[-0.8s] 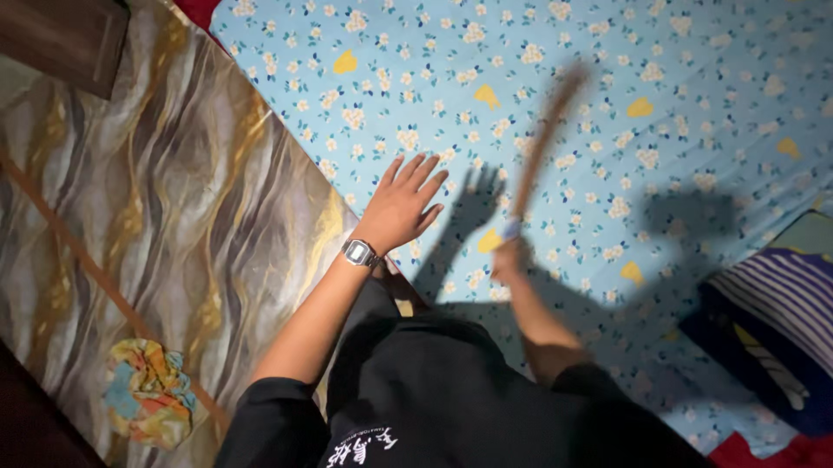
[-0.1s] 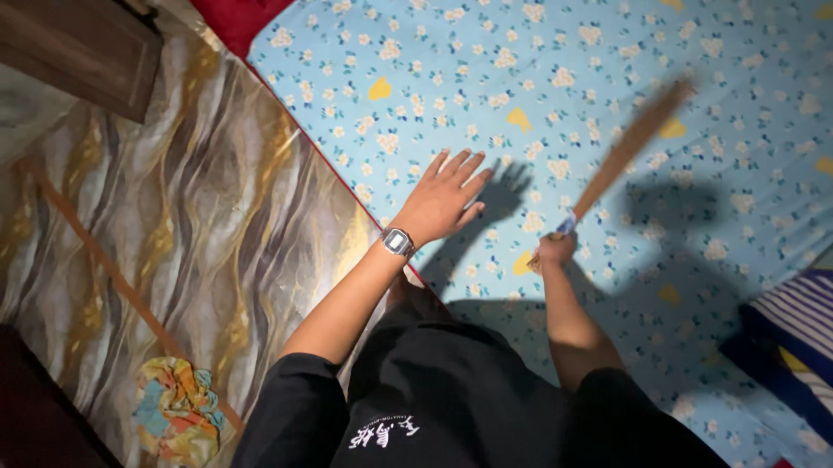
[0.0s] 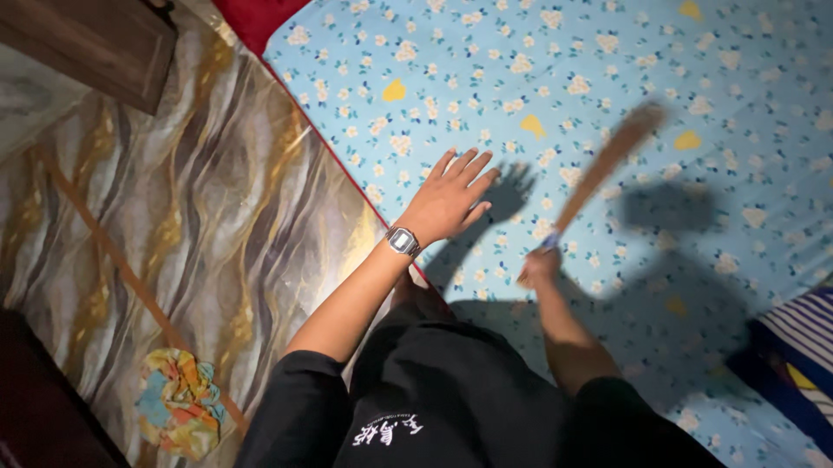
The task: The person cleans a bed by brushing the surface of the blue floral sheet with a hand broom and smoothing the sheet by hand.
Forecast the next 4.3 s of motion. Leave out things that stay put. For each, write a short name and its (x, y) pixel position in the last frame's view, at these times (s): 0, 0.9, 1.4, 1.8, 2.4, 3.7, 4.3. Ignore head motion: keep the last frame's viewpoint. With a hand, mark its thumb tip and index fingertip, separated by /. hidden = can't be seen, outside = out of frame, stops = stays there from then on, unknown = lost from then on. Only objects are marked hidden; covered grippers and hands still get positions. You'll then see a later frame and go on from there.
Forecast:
brown stick hand broom: (592, 185) (586, 158) (337, 190) (376, 138) (601, 129) (339, 142) (451, 58)
left hand: (486, 205)/(494, 170) (428, 174)/(432, 139) (417, 154)/(420, 119) (415, 159)/(419, 124) (414, 176)/(413, 144) (366, 55)/(365, 12) (347, 51)/(345, 16)
right hand: (531, 253)/(540, 249) (521, 216)/(525, 216) (434, 264)/(436, 254) (438, 250)/(442, 240) (531, 186)/(539, 184) (425, 206)/(427, 204) (437, 151)/(443, 136)

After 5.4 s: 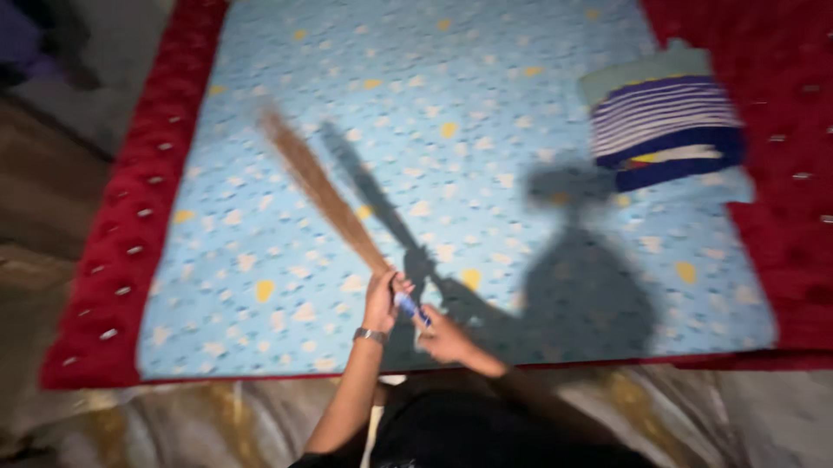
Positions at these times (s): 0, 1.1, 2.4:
brown stick hand broom: (341, 217) (526, 194) (603, 183)
left hand: (393, 271)/(394, 270) (546, 257)/(546, 255) (640, 266)/(625, 238)
right hand: (419, 340)/(419, 316) (571, 313)/(576, 302) (622, 282)/(626, 262)

